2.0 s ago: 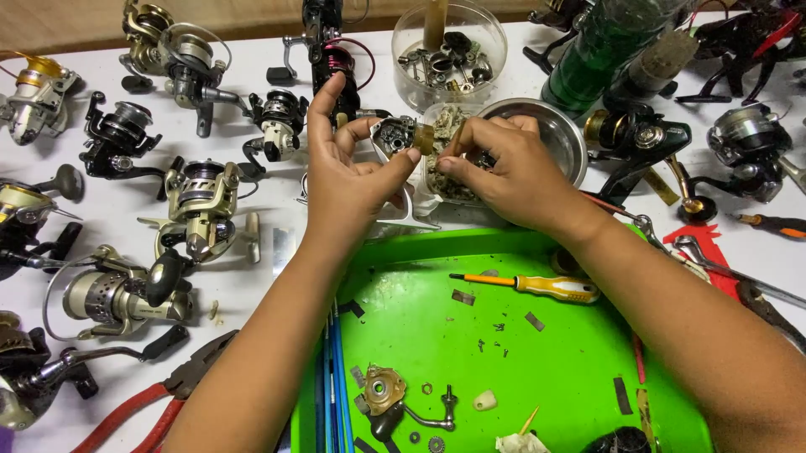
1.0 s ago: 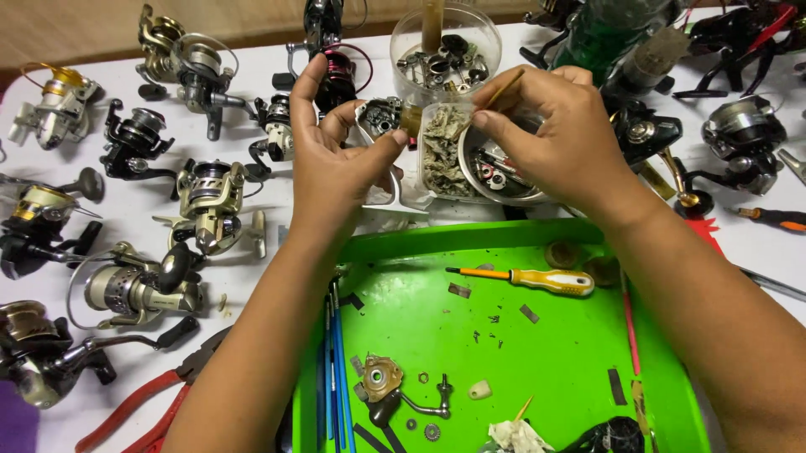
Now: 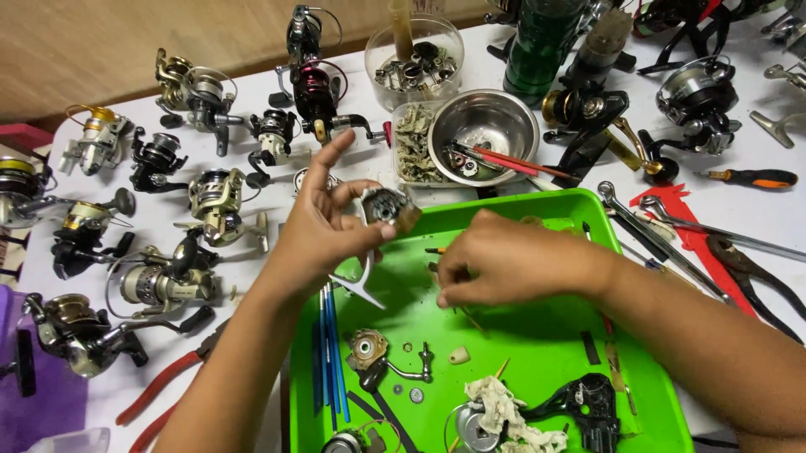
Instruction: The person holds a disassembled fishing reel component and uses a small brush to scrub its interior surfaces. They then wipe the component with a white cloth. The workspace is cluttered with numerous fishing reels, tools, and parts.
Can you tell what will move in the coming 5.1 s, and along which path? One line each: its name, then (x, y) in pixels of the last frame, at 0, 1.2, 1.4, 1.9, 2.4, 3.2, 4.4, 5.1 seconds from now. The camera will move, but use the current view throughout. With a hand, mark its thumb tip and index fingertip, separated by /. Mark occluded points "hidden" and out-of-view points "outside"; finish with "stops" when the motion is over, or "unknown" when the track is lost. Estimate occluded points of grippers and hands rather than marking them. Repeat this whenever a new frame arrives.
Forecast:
silver reel body housing: (383, 214) (438, 181) (446, 150) (447, 123) (433, 99) (438, 120) (430, 127) (433, 128)
thin wooden stick: (463, 312) (483, 370) stops
red-orange paintbrush: (519, 162) (519, 162) (519, 162) (519, 162) (519, 162) (497, 153) (500, 127) (512, 108)
left hand: (390, 240)/(349, 137) (341, 102)/(400, 97) (372, 136)/(392, 111) (420, 93)/(434, 84) (417, 68)/(421, 81) (423, 90)/(432, 81) (421, 94)/(425, 103) (420, 94)/(427, 97)
right hand: (438, 302)/(452, 304) (456, 221)/(436, 166) (454, 187)/(449, 132) (449, 189)/(472, 102) (515, 128)/(515, 106) (511, 168)/(515, 166) (525, 140)/(494, 144) (509, 144)/(492, 128)

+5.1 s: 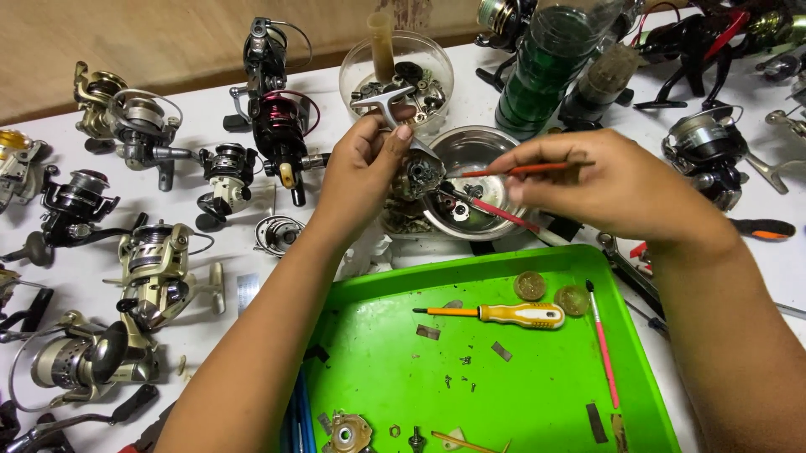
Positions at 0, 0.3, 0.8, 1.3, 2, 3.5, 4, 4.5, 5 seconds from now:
red-orange paintbrush: (524, 169) (535, 166) (523, 169) (505, 161) (524, 167) (525, 186) (529, 184) (559, 148) (505, 161)
pink brush with black bristles: (506, 216) (506, 216) (501, 177) hidden hidden hidden hidden (512, 177) (512, 177)
left hand: (407, 129)/(413, 128) (406, 131)/(411, 132) (411, 136)/(413, 131) (419, 143)/(415, 127) (418, 140)/(418, 126) (419, 141)/(417, 130) (422, 144)/(418, 132) (427, 146)/(423, 143) (421, 140)/(417, 134)
right hand: (510, 196)/(490, 173) (525, 172)/(520, 181) (510, 176)/(506, 177) (484, 187)/(482, 189) (463, 169)/(462, 167) (465, 184)/(469, 187) (466, 182)/(470, 186) (504, 158)/(495, 169) (485, 189)/(488, 190)

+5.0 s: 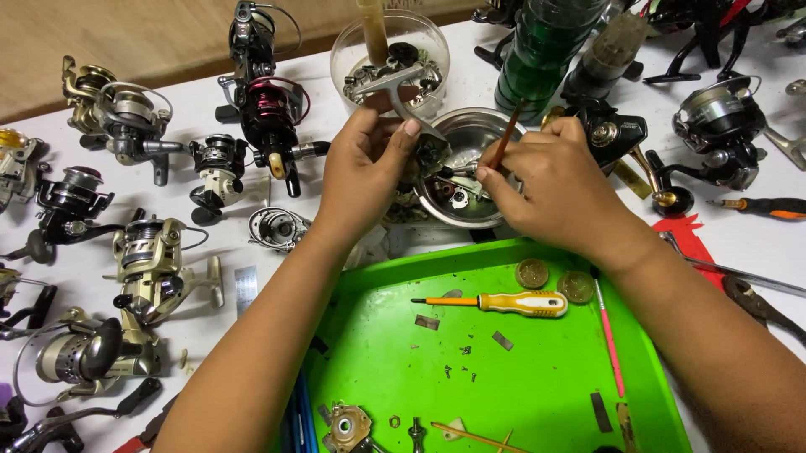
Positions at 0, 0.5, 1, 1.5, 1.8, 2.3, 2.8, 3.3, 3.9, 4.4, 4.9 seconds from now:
silver reel body housing: (429, 147) (427, 149) (434, 152) (436, 156) (438, 154) (442, 152) (449, 149) (452, 148) (440, 142) (448, 153) (450, 153)
red-orange paintbrush: (502, 145) (574, 131) (537, 177) (535, 186) (536, 185) (547, 178) (542, 186) (550, 183) (498, 154) (558, 157) (552, 173)
left hand: (414, 125)/(410, 120) (410, 126)/(405, 110) (417, 131)/(419, 110) (421, 134)/(422, 110) (423, 135)/(424, 110) (425, 154)/(414, 115) (429, 172)/(427, 108) (432, 171)/(430, 109) (418, 163)/(415, 94) (427, 165)/(429, 104) (429, 166)/(431, 105)
right hand: (483, 175)/(487, 176) (519, 138)/(511, 145) (476, 175)/(473, 173) (479, 178)/(478, 180) (478, 179)/(477, 180) (485, 173)/(476, 167) (486, 175)/(485, 172) (494, 169)/(488, 166) (487, 176)/(488, 186) (499, 156)/(489, 156) (492, 168)/(484, 170)

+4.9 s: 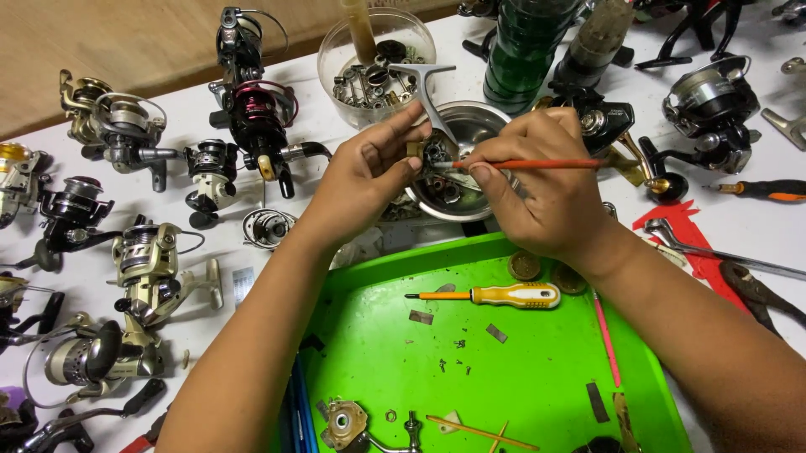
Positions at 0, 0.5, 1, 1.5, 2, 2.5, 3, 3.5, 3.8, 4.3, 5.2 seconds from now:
silver reel body housing: (437, 148) (440, 147) (439, 146) (440, 144) (440, 144) (442, 147) (427, 136) (428, 139) (433, 142) stops
red-orange paintbrush: (534, 164) (525, 173) (532, 164) (527, 167) (526, 165) (542, 155) (488, 145) (543, 132) (527, 151) (521, 161) (521, 167)
right hand: (474, 161)/(467, 164) (469, 164)/(468, 163) (475, 159)/(468, 154) (471, 161)/(466, 159) (472, 159)/(470, 158) (485, 153)/(483, 155) (472, 167)/(478, 168) (494, 140)/(482, 150) (474, 146)/(464, 151) (473, 151)/(464, 152) (470, 158)/(460, 158)

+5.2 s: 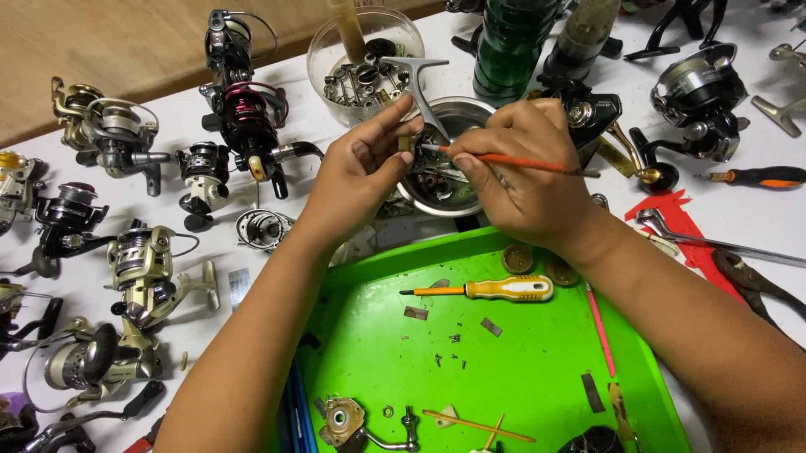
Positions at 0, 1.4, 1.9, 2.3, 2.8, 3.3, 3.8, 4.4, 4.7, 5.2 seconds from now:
red-orange paintbrush: (509, 160) (476, 132) (519, 125) (517, 152) (514, 157) (521, 149) (512, 154) (513, 151) (521, 154) (529, 149)
right hand: (458, 153)/(449, 153) (467, 155)/(479, 175) (484, 133)/(475, 148) (462, 148)/(454, 154) (458, 153)/(452, 154) (467, 149)/(465, 150) (458, 151)/(452, 149) (463, 153)/(451, 150) (463, 150)/(457, 149) (468, 144)/(464, 146)

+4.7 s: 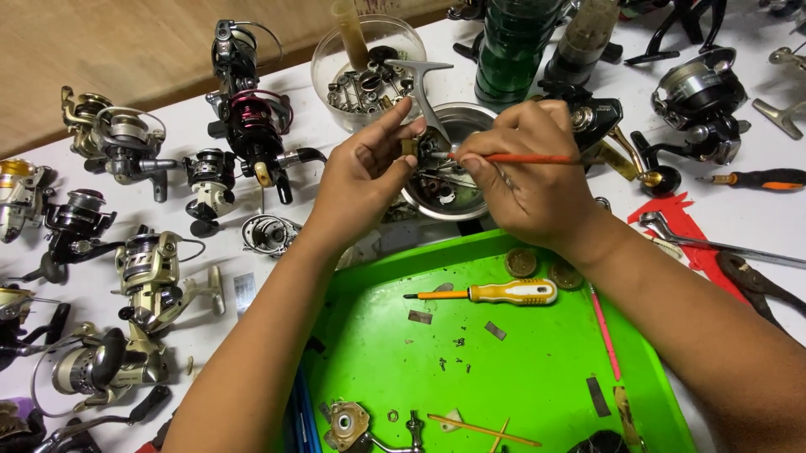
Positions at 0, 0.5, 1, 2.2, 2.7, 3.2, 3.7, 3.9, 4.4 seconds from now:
red-orange paintbrush: (523, 159) (530, 153) (529, 148) (528, 138) (523, 150) stops
right hand: (466, 155)/(459, 154) (471, 149)/(466, 151) (473, 148)/(469, 152) (478, 141)/(470, 157) (466, 148)/(462, 153) stops

